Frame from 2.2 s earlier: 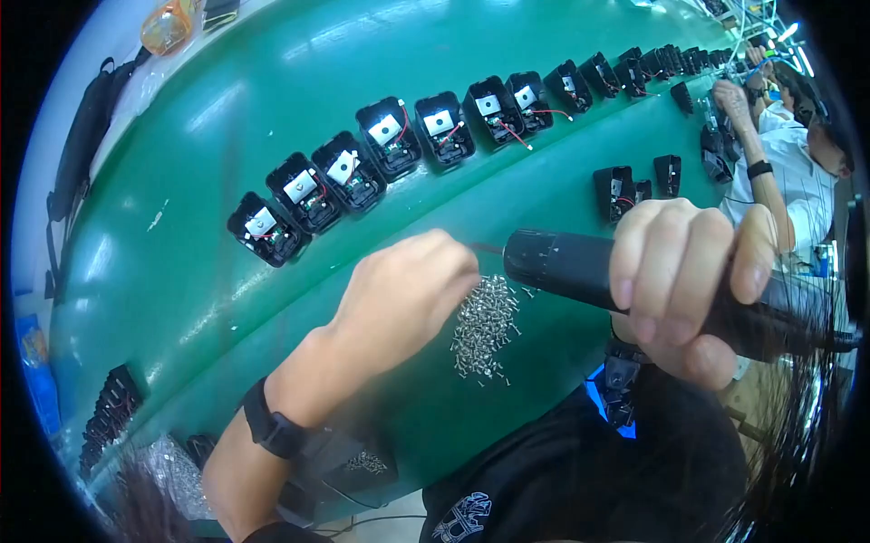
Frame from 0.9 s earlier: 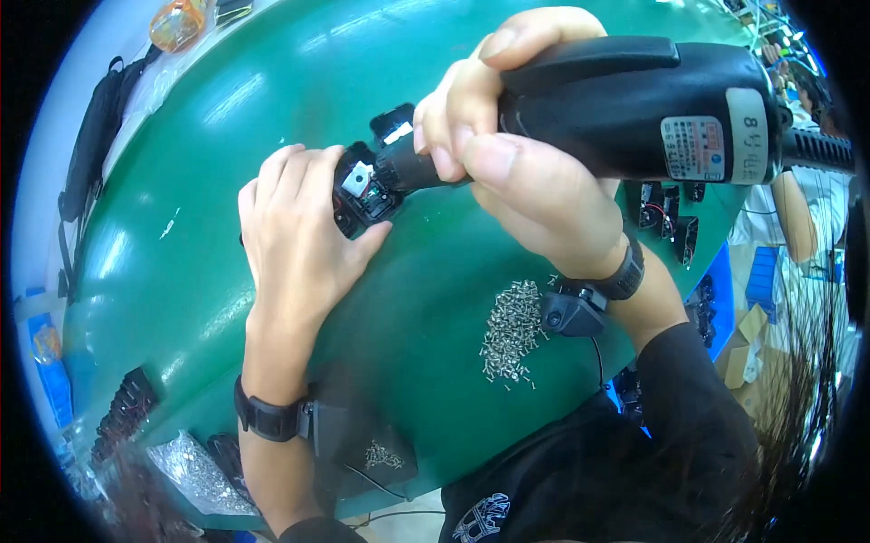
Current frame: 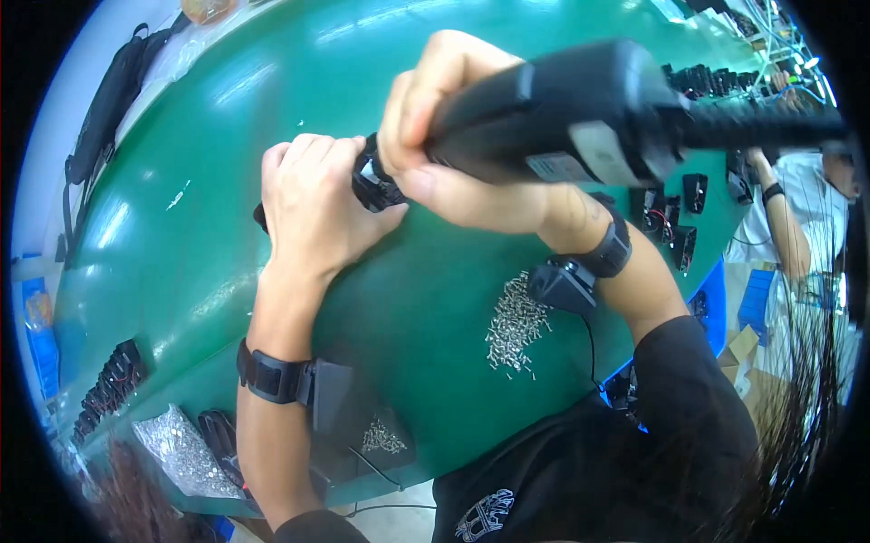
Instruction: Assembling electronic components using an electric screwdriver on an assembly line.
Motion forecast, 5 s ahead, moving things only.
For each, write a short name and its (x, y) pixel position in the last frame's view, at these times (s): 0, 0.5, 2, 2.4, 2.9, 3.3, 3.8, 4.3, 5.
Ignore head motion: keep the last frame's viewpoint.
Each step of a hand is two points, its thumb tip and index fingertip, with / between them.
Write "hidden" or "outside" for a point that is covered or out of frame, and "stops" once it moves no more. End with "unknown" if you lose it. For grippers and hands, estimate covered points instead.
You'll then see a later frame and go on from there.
black electric screwdriver: (523, 119) (740, 273) (736, 280) (720, 270) (717, 200) (600, 100) (506, 86) (557, 73) (729, 274)
left hand: (384, 199)/(364, 149) (488, 277)/(491, 274) (494, 186)/(504, 211) (479, 164)/(491, 206) (405, 164)/(371, 113) (385, 191)/(363, 124) (383, 184)/(369, 142) (382, 176)/(364, 119) (505, 274)/(507, 270)
right hand: (392, 173)/(411, 131) (722, 324)/(764, 242) (763, 350)/(810, 274) (754, 349)/(803, 273) (693, 252)/(740, 130) (479, 127)/(515, 33) (399, 137)/(409, 77) (447, 120)/(475, 52) (691, 321)/(733, 244)

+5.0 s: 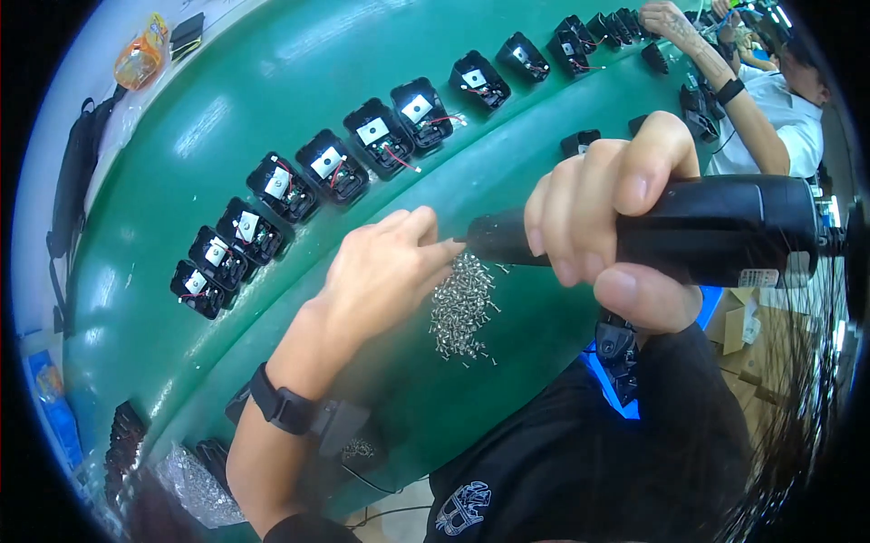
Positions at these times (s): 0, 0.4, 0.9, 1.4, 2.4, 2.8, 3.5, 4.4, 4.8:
black electric screwdriver: (652, 233) (666, 257) (684, 199) (630, 104) (399, 93) (382, 91) (430, 79) (445, 97) (421, 93)
left hand: (441, 269)/(443, 263) (453, 260)/(445, 252) (343, 180)/(360, 182) (191, 151)/(242, 147) (277, 196)/(287, 162) (290, 211)/(293, 169) (304, 204)/(297, 173) (307, 197)/(291, 196) (307, 207)/(272, 165)
right hand: (608, 302)/(650, 192) (660, 326)/(728, 224) (723, 334)/(804, 155) (428, 105)/outside (317, 159)/(314, 65) (294, 165)/(296, 85) (376, 128)/outside (391, 155)/(391, 4) (321, 152)/(337, 27)

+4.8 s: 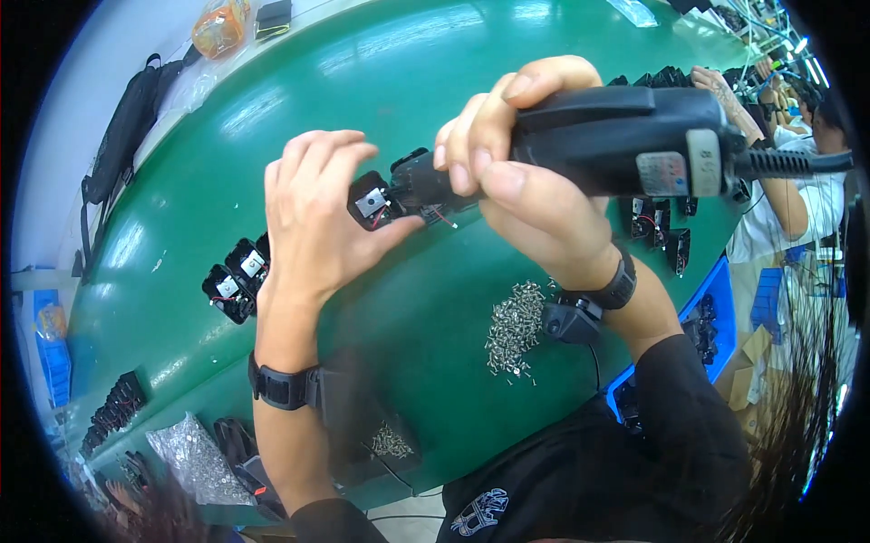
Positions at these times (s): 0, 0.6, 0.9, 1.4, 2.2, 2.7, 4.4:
black electric screwdriver: (571, 147) (466, 125) (429, 155) (650, 205) (736, 312) (741, 320) (723, 322)
left hand: (394, 212)/(372, 166) (382, 241)/(363, 197) (379, 235)/(360, 208) (376, 231)/(357, 164) (506, 295)/(508, 286) (518, 294)/(522, 288) (481, 293)/(502, 293)
right hand: (487, 168)/(513, 75) (388, 176)/(394, 106) (358, 216)/(358, 174) (550, 269)/(564, 156) (707, 362)/(742, 301) (725, 373)/(774, 315) (717, 385)/(777, 331)

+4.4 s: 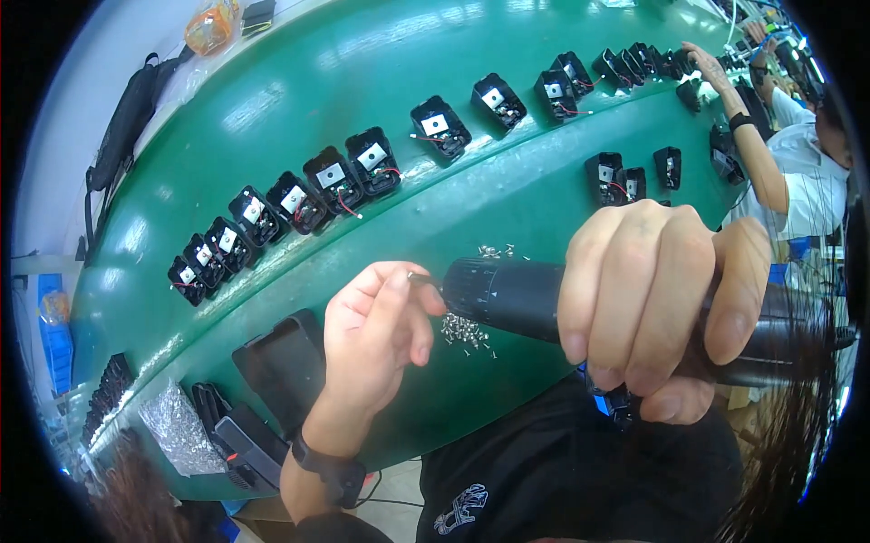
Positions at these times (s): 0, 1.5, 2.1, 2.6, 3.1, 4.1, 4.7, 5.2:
black electric screwdriver: (646, 319) (381, 111) (625, 164) (688, 216) (669, 212) (447, 81) (408, 96) (397, 104)
left hand: (393, 271)/(421, 273) (350, 216)/(333, 161) (408, 272)/(426, 248) (444, 264)/(440, 253) (386, 225)/(409, 236) (354, 208)/(327, 145) (374, 209)/(357, 158) (374, 209)/(358, 161)
right hand: (640, 406)/(732, 344) (321, 187)/(307, 148) (658, 217)/(664, 87) (716, 287)/(750, 183) (715, 297)/(760, 172) (410, 140)/(393, 43) (367, 151)/(353, 77) (353, 163)/(338, 81)

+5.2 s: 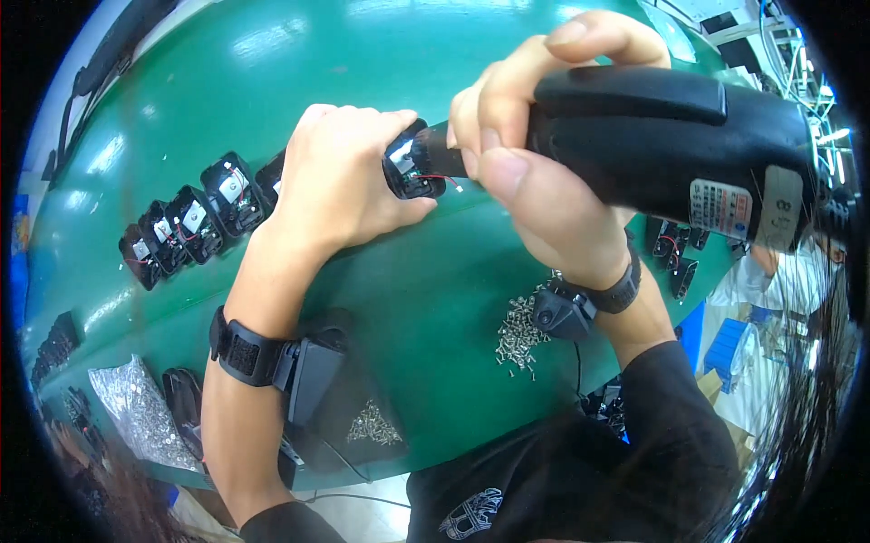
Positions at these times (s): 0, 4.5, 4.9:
black electric screwdriver: (625, 138) hidden (815, 321)
left hand: (413, 196)/(408, 127) (390, 228)/(373, 142) (380, 222)/(361, 97)

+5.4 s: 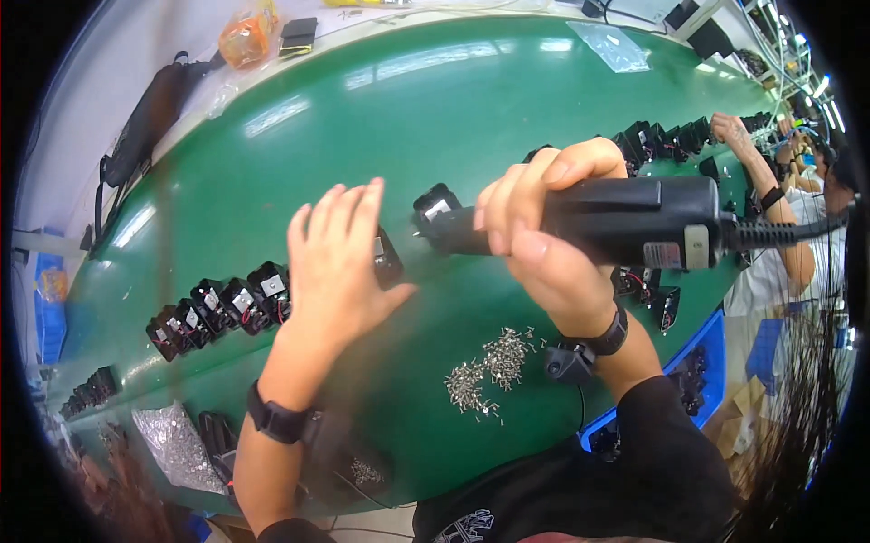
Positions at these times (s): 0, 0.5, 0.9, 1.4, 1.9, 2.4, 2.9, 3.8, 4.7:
black electric screwdriver: (591, 224) (488, 224) (442, 252) (453, 210) (657, 309) (669, 291) (718, 319) (689, 448) (683, 404)
left hand: (402, 277)/(380, 185) (388, 274)/(367, 219) (392, 271)/(376, 238) (410, 258)/(382, 223) (502, 400)/(483, 349) (464, 383)/(466, 377) (484, 400)/(479, 393) (509, 422)/(510, 416) (426, 359)/(432, 351)
right hand: (514, 230)/(557, 159) (404, 256)/(433, 183) (373, 284)/(393, 245) (432, 197)/(436, 158) (614, 312)/(637, 279) (619, 315)/(645, 277) (677, 357)/(687, 299) (683, 487)/(733, 440) (638, 452)/(670, 410)

